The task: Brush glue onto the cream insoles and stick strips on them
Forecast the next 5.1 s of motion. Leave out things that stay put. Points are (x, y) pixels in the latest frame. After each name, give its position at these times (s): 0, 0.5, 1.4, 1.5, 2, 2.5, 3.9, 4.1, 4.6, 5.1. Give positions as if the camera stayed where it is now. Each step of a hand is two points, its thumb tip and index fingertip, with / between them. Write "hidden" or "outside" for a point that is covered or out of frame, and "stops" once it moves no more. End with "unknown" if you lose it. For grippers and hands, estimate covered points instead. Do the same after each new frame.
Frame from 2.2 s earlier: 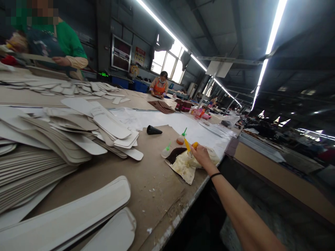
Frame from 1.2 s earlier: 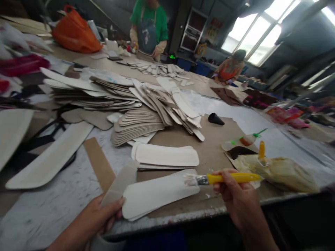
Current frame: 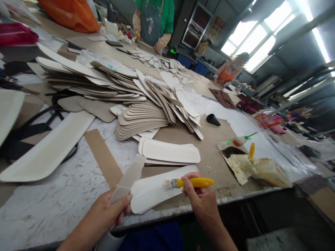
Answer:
yellow-handled glue brush: (188, 183) (216, 178) (221, 179) (222, 178) (179, 194) (185, 186) (218, 196) (171, 194) (156, 181) (151, 182)
bunch of translucent white strips: (125, 187) (124, 185) (124, 184) (122, 185) (141, 206) (142, 207) (117, 190) (121, 186) (120, 182) (122, 179)
single translucent white strip: hidden hidden hidden hidden hidden (162, 174) (200, 200) (160, 209) (159, 195) (164, 196)
left hand: (135, 192)/(127, 210) (135, 192)/(127, 209) (135, 193)/(126, 210) (134, 193)/(125, 206) (156, 224)/(141, 243) (158, 220)/(147, 233) (135, 195)/(129, 196) (137, 191)/(129, 198) (134, 189)/(125, 208) (137, 187)/(125, 203)
right hand: (184, 178)/(183, 180) (214, 175)/(211, 175) (218, 176)/(216, 175) (218, 175)/(215, 174) (165, 173)/(165, 179) (175, 165)/(177, 176) (200, 195)/(197, 200) (161, 197)/(169, 207) (148, 184)/(154, 187) (146, 185)/(151, 185)

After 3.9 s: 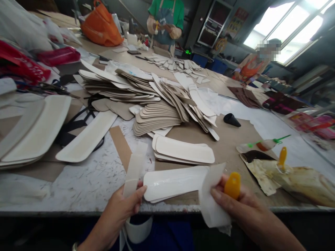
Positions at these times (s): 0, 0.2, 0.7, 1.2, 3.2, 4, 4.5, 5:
yellow-handled glue brush: (230, 195) (181, 188) (167, 176) (163, 176) (228, 191) (227, 204) (229, 191) (242, 175)
bunch of translucent white strips: (133, 178) (136, 175) (136, 171) (138, 170) (139, 170) (139, 164) (139, 160) (141, 173)
cream insole: (177, 183) (177, 183) (177, 183) (177, 183) (175, 184) (168, 194) (176, 180) (189, 148)
single translucent white strip: (210, 197) (170, 201) (170, 190) (174, 192) (174, 184) (168, 194) (176, 180) (189, 148)
left hand: (148, 184)/(143, 186) (150, 181)/(143, 187) (147, 179)/(139, 195) (150, 178)/(140, 191) (152, 182)/(138, 197) unknown
right hand: (210, 191)/(207, 197) (171, 189)/(179, 200) (160, 178)/(165, 182) (158, 178)/(162, 180) (213, 177)/(213, 187) (214, 187)/(208, 191) (218, 170)/(217, 183) (233, 158)/(226, 167)

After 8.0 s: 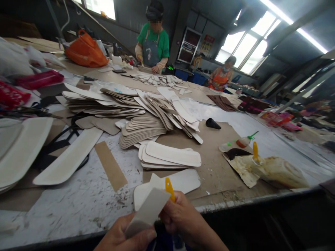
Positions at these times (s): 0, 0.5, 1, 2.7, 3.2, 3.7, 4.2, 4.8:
yellow-handled glue brush: (172, 202) (177, 192) (188, 188) (197, 181) (195, 180) (206, 188) (213, 197) (218, 201)
bunch of translucent white strips: (147, 213) (128, 208) (114, 204) (132, 186) (127, 189) (122, 193) (116, 196) (123, 192)
cream insole: (173, 185) (173, 185) (173, 185) (173, 185) (173, 185) (173, 185) (168, 187) (168, 190)
single translucent white strip: (156, 183) (163, 188) (177, 182) (164, 191) (162, 193) (163, 194) (169, 190) (171, 193)
right hand: (159, 191)/(162, 216) (167, 176)/(167, 186) (174, 176)/(180, 187) (191, 180)/(193, 182) (191, 180)/(194, 181) (205, 186)/(200, 184) (199, 180)/(202, 186) (203, 181)/(206, 189)

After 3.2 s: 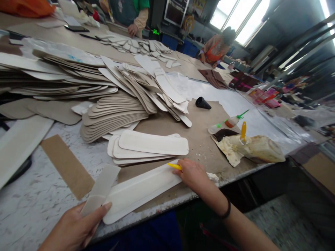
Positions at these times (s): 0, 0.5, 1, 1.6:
yellow-handled glue brush: (181, 169) (192, 175) (199, 189) (205, 203)
bunch of translucent white strips: (89, 201) (81, 206) (73, 212) (80, 209)
cream insole: (144, 190) (144, 190) (149, 187) (147, 197)
single translucent white strip: (144, 188) (146, 188) (151, 184) (151, 192)
right hand: (177, 169)/(180, 169) (191, 174)/(186, 171) (184, 172)/(188, 176) (187, 181)/(191, 186)

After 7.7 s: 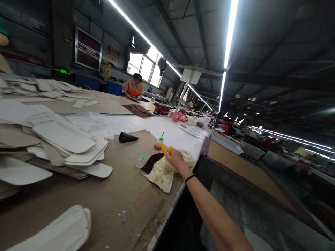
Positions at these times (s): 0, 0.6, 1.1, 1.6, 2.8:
yellow-handled glue brush: (170, 150) (180, 155) outside hidden outside
right hand: (165, 153)/(167, 153) (174, 151)/(176, 151) outside/(110, 238) unknown

